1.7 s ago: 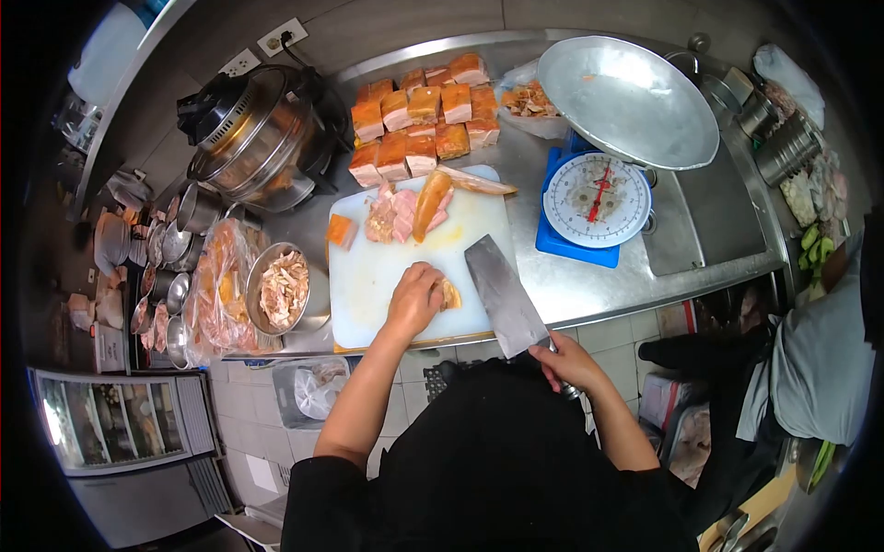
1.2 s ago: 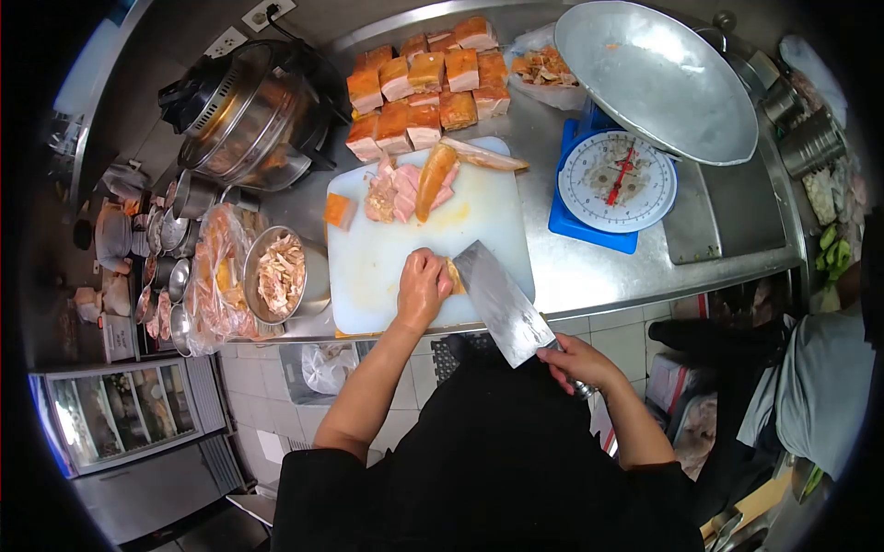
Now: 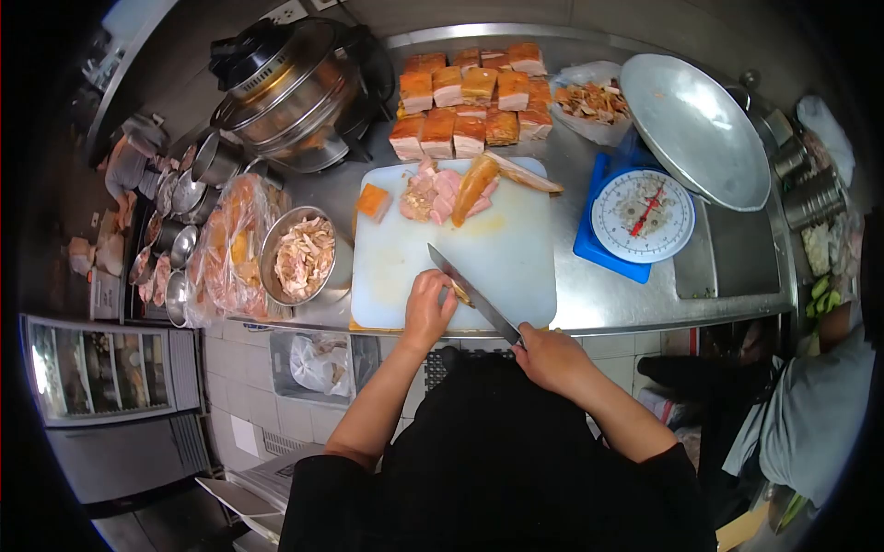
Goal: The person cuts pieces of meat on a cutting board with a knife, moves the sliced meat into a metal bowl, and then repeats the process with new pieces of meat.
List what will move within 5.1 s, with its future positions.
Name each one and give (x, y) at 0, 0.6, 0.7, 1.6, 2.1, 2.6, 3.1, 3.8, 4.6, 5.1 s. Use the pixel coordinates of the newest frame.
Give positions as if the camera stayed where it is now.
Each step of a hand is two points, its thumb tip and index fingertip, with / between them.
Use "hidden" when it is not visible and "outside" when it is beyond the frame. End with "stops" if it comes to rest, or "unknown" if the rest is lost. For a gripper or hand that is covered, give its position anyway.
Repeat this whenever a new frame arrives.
steel cleaver: (479, 299) (455, 272) (470, 261) (450, 259) (450, 258) (448, 255) (451, 257) (440, 251) stops
small piece of pork belly: (457, 290) (448, 288) (455, 284) (465, 286) (461, 289) (456, 288) (456, 290) (459, 290) (464, 268) (464, 268)
small brown pork scrap: hidden hidden hidden hidden hidden hidden hidden hidden (465, 283) (445, 280)
left hand: (450, 288)/(448, 279) (452, 290)/(448, 279) (451, 288)/(447, 279) (457, 280)/(457, 275) (457, 281)/(454, 275) (455, 280)/(453, 275) (455, 279)/(451, 274) (457, 280)/(454, 276) (465, 305)/(461, 296) (444, 294)/(441, 287)
right hand: (517, 346)/(528, 339) (487, 316)/(498, 307) (504, 313)/(515, 305) (495, 294)/(499, 286) (489, 294)/(499, 288) (483, 282)/(493, 274) (495, 292)/(501, 278) (481, 279)/(488, 269) (484, 289)/(489, 277) (475, 286)/(480, 272)

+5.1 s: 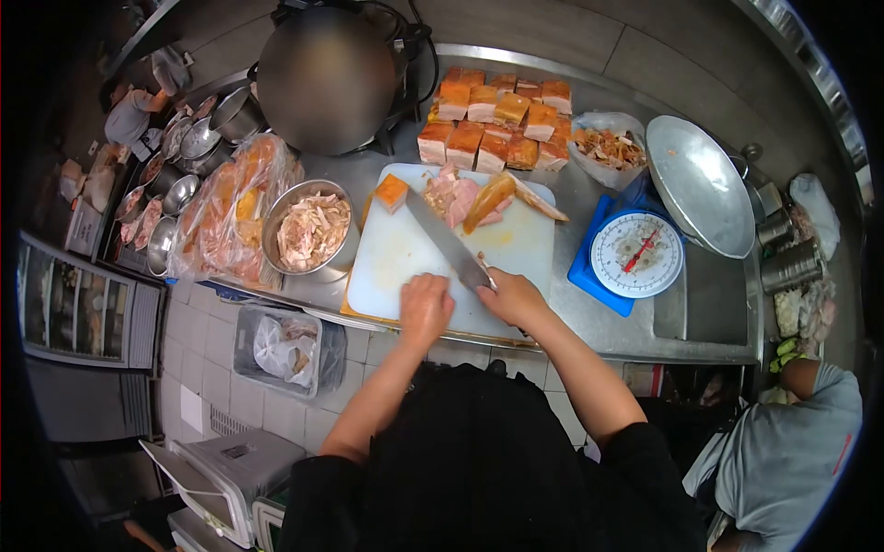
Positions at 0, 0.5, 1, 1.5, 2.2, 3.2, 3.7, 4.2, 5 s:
steel cleaver: (453, 247) (531, 302) (423, 298) (476, 266) (520, 307) (553, 310) (551, 299) stops
small piece of pork belly: (482, 264) (496, 277) (381, 240) hidden hidden hidden hidden hidden hidden
small brown pork scrap: (443, 282) (425, 277) (425, 277) (425, 277) (425, 277) (561, 160) hidden hidden hidden
left hand: (446, 292)/(446, 285) (492, 263)/(480, 241) (391, 231)/(375, 206) (352, 202)/(346, 197) (469, 233)/(465, 229) (566, 165)/(564, 163) (532, 219)/(536, 216) (534, 226)/(534, 214) (530, 170)/(513, 159)
right hand: (482, 288)/(486, 277) (537, 352)/(539, 352) (435, 330)/(441, 330) (493, 325)/(494, 321) (529, 358)/(530, 354) (553, 362)/(552, 366) (553, 348)/(552, 351) stops

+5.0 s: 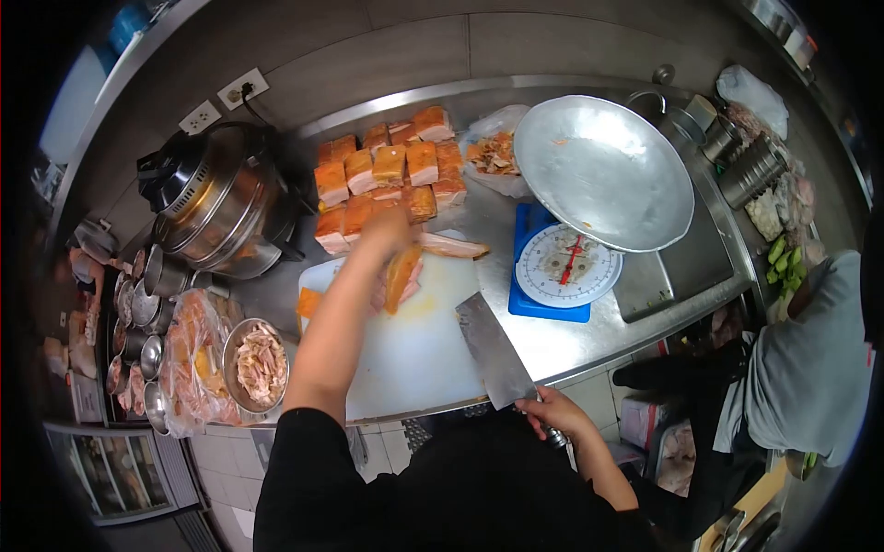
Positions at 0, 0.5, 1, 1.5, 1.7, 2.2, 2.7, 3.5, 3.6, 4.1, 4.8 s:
steel cleaver: (496, 353) (491, 360) (498, 366) (488, 384) (489, 387) (489, 390) (474, 377) (477, 392) (475, 391) (488, 397) (488, 383)
long pork strip with golden skin: (399, 275) (420, 317) (414, 340) (413, 339) (411, 338) (412, 338) (411, 338) (407, 338) (406, 337) (410, 340) (414, 339)
left hand: (424, 227)/(405, 222) (414, 327)/(426, 306) (428, 362)/(421, 350) (425, 360)/(419, 352) (425, 360)/(418, 351) (425, 360)/(418, 350) (421, 359)/(417, 350) (417, 356)/(414, 349) (415, 355)/(413, 349) (433, 360)/(413, 352) (424, 357)/(414, 347)
right hand: (516, 402)/(519, 401) (508, 407)/(510, 399) (519, 408)/(519, 402) (521, 418)/(520, 416) (520, 422)/(519, 418) (519, 428)/(522, 424) (505, 416)/(506, 411) (513, 428)/(526, 414) (513, 427)/(526, 416) (525, 419)/(530, 413) (521, 423)/(526, 422)

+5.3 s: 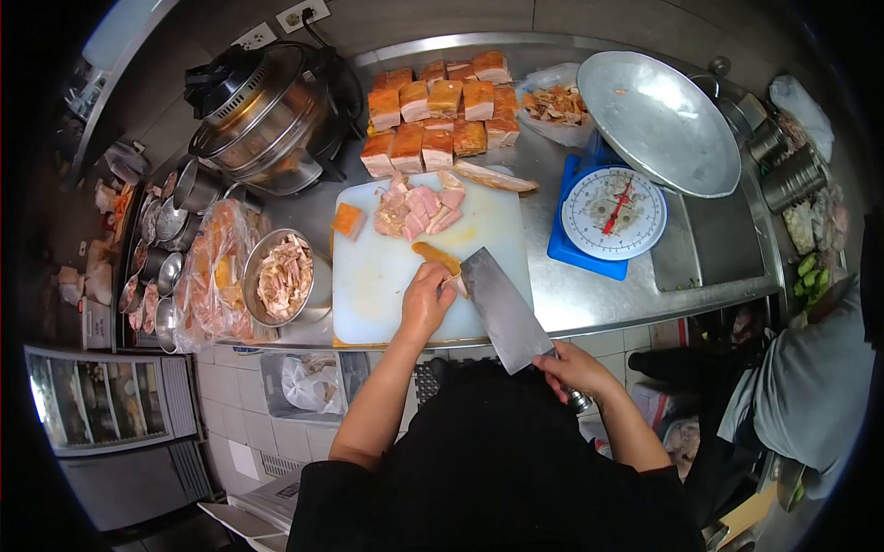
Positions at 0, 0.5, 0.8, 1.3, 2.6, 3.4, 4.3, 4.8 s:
steel cleaver: (506, 315) (500, 305) (499, 306) (493, 316) (484, 294) (478, 302) (456, 285) (451, 288)
long pork strip with golden skin: (442, 259) (438, 259) (437, 259) (435, 259) (434, 257) (426, 257) (425, 264) (386, 284)
left hand: (449, 283)/(447, 272) (446, 284)/(444, 274) (440, 285)/(439, 276) (434, 283)/(435, 274) (426, 284)/(426, 282) (416, 282)/(415, 284) (416, 291)/(413, 291) (360, 294)/(365, 300)
right hand: (534, 359)/(538, 360) (529, 346)/(532, 343) (528, 348)/(532, 345) (528, 351)/(537, 343) (507, 335)/(516, 338) (509, 340)/(523, 341) (473, 327)/(482, 330) (479, 331)/(497, 323)

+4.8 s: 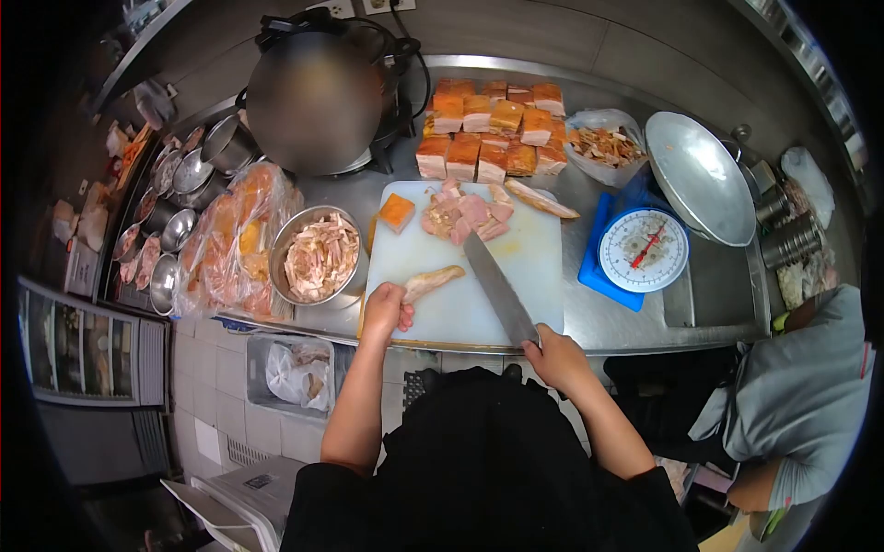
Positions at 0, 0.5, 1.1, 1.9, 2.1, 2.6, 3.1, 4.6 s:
steel cleaver: (503, 294) (474, 281) (444, 314) (476, 306) (488, 306) (486, 310) (596, 332) (550, 351)
long pork strip with golden skin: (430, 282) (420, 291) (424, 287) (442, 267) (438, 264) (429, 256) (604, 139) hidden
left hand: (401, 287)/(404, 294) (401, 295)/(399, 299) (400, 300)/(398, 299) (445, 262)/(438, 247) (434, 263)/(430, 248) (413, 234)/(418, 234) (600, 103)/(606, 125) (510, 296)/(509, 290)
right hand: (526, 337)/(539, 332) (505, 326)/(517, 324) (479, 346)/(493, 342) (492, 350)/(497, 355) (505, 347)/(511, 354) (516, 363)/(519, 361) (596, 384)/(599, 391) (568, 396)/(564, 399)

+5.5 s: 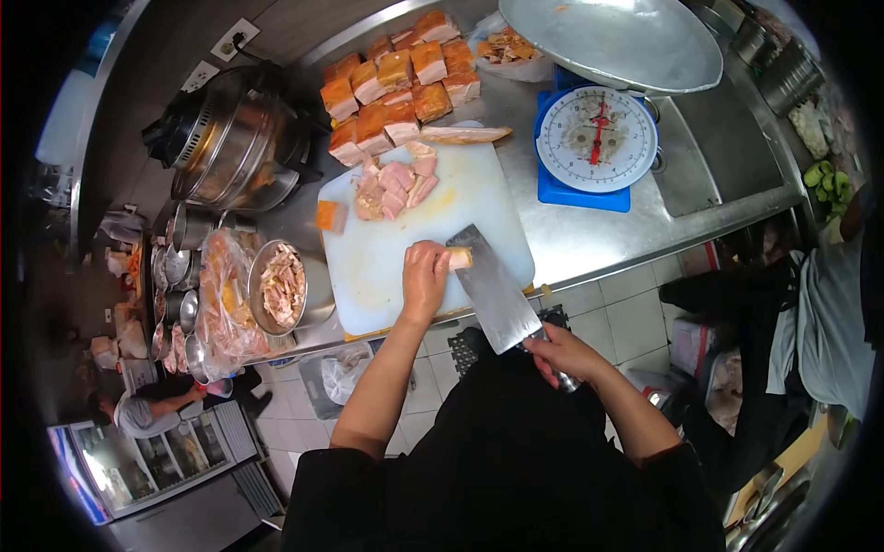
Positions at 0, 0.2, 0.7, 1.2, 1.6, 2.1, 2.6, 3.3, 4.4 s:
steel cleaver: (496, 293) (494, 295) (492, 301) (469, 294) (465, 290) (521, 285) (521, 288) (511, 285) (484, 283)
left hand: (448, 251)/(442, 251) (445, 250)/(440, 250) (427, 262)/(425, 261) (423, 260)/(422, 260) (423, 259)/(420, 259) (456, 256)/(455, 247) (464, 262)/(454, 241) (452, 253)/(450, 249) (428, 260)/(428, 259)
right hand: (524, 339)/(526, 343) (525, 341)/(528, 345) (522, 348)/(525, 348) (499, 336)/(504, 337) (493, 332)/(500, 328) (548, 342)/(549, 337) (548, 341)/(550, 340) (540, 336)/(545, 336) (520, 328)/(527, 331)

